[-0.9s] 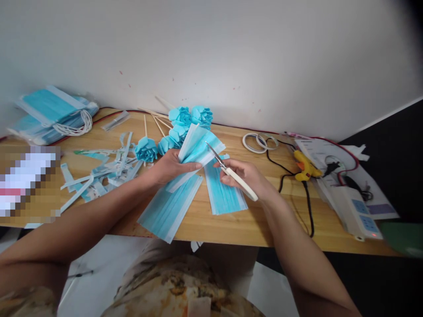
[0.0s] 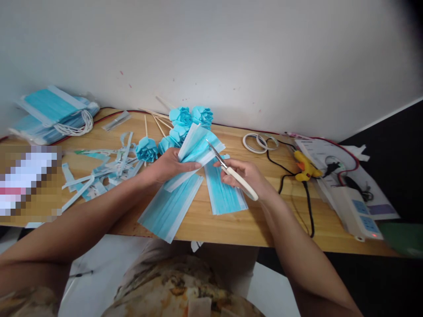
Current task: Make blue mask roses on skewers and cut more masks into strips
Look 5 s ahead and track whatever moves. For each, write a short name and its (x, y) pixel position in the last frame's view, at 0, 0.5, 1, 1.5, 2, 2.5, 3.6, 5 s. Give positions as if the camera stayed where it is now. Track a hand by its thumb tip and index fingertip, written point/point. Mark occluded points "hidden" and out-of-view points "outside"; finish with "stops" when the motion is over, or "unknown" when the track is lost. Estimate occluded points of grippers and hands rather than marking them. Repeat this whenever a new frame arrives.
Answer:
white-handled scissors: (229, 170) (228, 169) (230, 170) (234, 169) (252, 160) stops
blue face mask: (195, 154) (195, 153) (195, 154) (188, 146) (186, 145) (191, 151) (209, 181) (216, 180)
left hand: (205, 165)/(190, 167) (204, 163)/(192, 165) (205, 165)/(191, 164) (201, 159)/(186, 155) (200, 155)/(185, 153) (203, 156)/(197, 156) (201, 156)/(199, 157) (203, 163)/(199, 164)
right hand: (218, 180)/(213, 168) (217, 183)/(212, 168) (218, 181)/(212, 169) (225, 182)/(216, 160) (251, 165)/(249, 151) (204, 155)/(204, 160) (208, 165)/(206, 167) (206, 168)/(208, 176)

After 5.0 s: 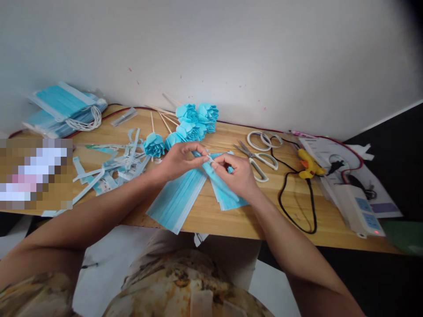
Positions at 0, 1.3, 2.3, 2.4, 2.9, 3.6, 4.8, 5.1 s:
blue face mask: (223, 174) (215, 187) (213, 180) (213, 181) (214, 188) (203, 163) (216, 152) (213, 155)
left hand: (210, 158)/(206, 159) (212, 162)/(207, 160) (209, 152)/(206, 150) (209, 154)/(207, 151) (212, 160)/(206, 162) (195, 135)/(189, 140) (207, 151)/(212, 131) (211, 159)/(210, 133)
right hand: (212, 164)/(214, 171) (212, 163)/(214, 171) (213, 161)/(213, 166) (213, 161)/(214, 167) (212, 163)/(215, 171) (216, 158)/(215, 162) (215, 158)/(215, 153) (234, 144)/(234, 151)

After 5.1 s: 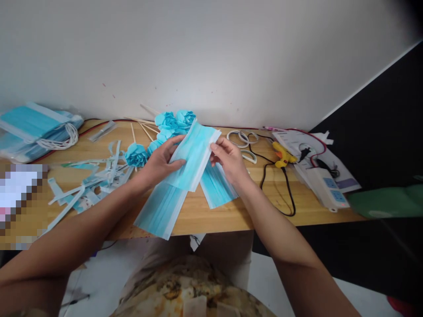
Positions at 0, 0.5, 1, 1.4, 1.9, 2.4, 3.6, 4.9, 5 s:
white-handled scissors: (245, 153) (245, 153) (245, 153) (235, 156) (238, 145) (213, 142) (204, 163) stops
blue face mask: (193, 157) (190, 161) (183, 153) (178, 153) (179, 155) (181, 158) (174, 154) stops
left hand: (191, 161)/(188, 137) (196, 170)/(193, 144) (189, 159)/(186, 143) (189, 159)/(183, 155) (191, 159)/(184, 159) (193, 164)/(190, 162) (190, 156)/(180, 159) stops
right hand: (209, 144)/(212, 150) (199, 153)/(203, 159) (227, 140)/(227, 149) (238, 164)/(236, 152) (219, 150)/(221, 138) (191, 151)/(196, 137) (194, 175)/(196, 168) (196, 176)/(195, 169) (198, 175)/(194, 170)

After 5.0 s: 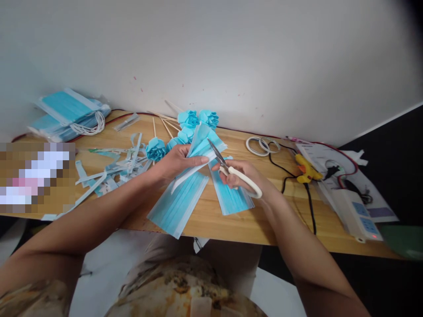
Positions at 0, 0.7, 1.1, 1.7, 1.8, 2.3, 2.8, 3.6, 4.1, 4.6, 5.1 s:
white-handled scissors: (229, 169) (230, 171) (229, 172) (229, 175) (229, 175) (253, 154) (251, 158) stops
blue face mask: (200, 154) (199, 156) (198, 157) (195, 159) (196, 159) (190, 140) (199, 155) (209, 180) (213, 192) (214, 192) (207, 188)
left hand: (212, 160)/(202, 162) (214, 161)/(195, 167) (215, 163)/(192, 166) (207, 167)/(195, 169) (207, 167)/(197, 169) (203, 144)/(187, 155) (213, 155)/(207, 153) (211, 156)/(210, 149) (218, 165)/(209, 167) (217, 164)/(210, 170) (201, 142)/(198, 152)
right hand: (220, 180)/(213, 173) (225, 183)/(214, 178) (227, 178)/(212, 178) (223, 189)/(213, 183) (221, 188)/(212, 181) (249, 163)/(248, 146) (214, 163)/(210, 164) (214, 167)/(217, 174) (215, 170)/(218, 177) (213, 172)/(218, 179) (212, 172)/(217, 179)

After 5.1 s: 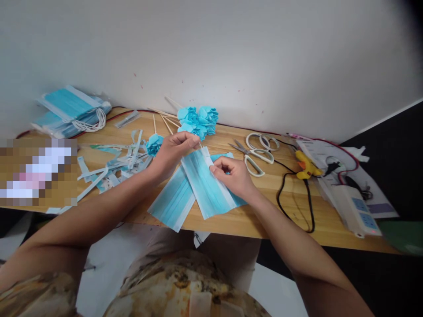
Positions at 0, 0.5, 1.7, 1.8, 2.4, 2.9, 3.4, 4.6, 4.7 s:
blue face mask: (207, 182) (215, 184) (229, 160) (231, 158) (233, 157) (237, 151) (254, 158) (233, 173) (231, 163)
blue face mask: (235, 195) (235, 195) (235, 195) (235, 195) (235, 195) (235, 195) (235, 195) (227, 177) (227, 167)
left hand: (201, 137)/(198, 147) (203, 141)/(201, 151) (131, 119)/(128, 117) (131, 120)/(128, 117) (137, 120)/(131, 112) (140, 118)/(131, 107) (156, 130)/(155, 104) (216, 220)/(228, 214) (204, 201)/(212, 188)
right hand: (211, 167)/(217, 174) (212, 166)/(217, 172) (234, 144)/(238, 153) (236, 143)/(240, 151) (238, 142)/(242, 151) (249, 134)/(250, 146) (256, 126)/(251, 140) (241, 168)/(242, 161) (238, 162)/(238, 149)

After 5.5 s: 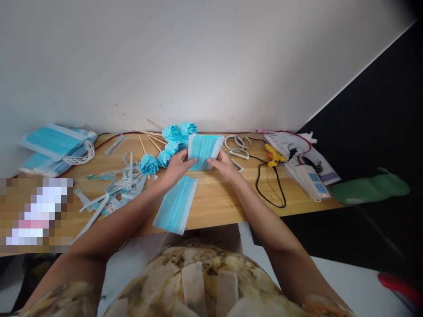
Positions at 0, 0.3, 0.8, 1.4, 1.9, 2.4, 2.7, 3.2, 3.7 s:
white-handled scissors: (231, 157) (231, 157) (231, 157) (231, 157) (231, 157) (231, 157) (229, 155) (245, 142) (218, 145)
blue face mask: (204, 151) (205, 150) (205, 169) (216, 170) stops
blue face mask: (204, 155) (205, 154) (205, 171) hidden hidden hidden hidden hidden hidden
blue face mask: (176, 204) (176, 204) (176, 203) (191, 179) (202, 156) (195, 161) (193, 159) (192, 157) (196, 161)
left hand: (199, 159)/(197, 155) (197, 154)/(197, 153) (173, 183)/(172, 187) (192, 185)/(190, 169) (206, 161)/(201, 158) (205, 164)/(198, 161) (201, 161)/(196, 158) (200, 160)/(196, 159) (204, 166)/(200, 163)
right hand: (205, 159)/(206, 149) (208, 155)/(206, 151) (205, 167)/(201, 164) (198, 161)/(197, 158) (211, 153)/(212, 159) (219, 154)/(217, 155) (231, 160)/(231, 152) (236, 148)/(234, 138) (204, 153)/(209, 143)

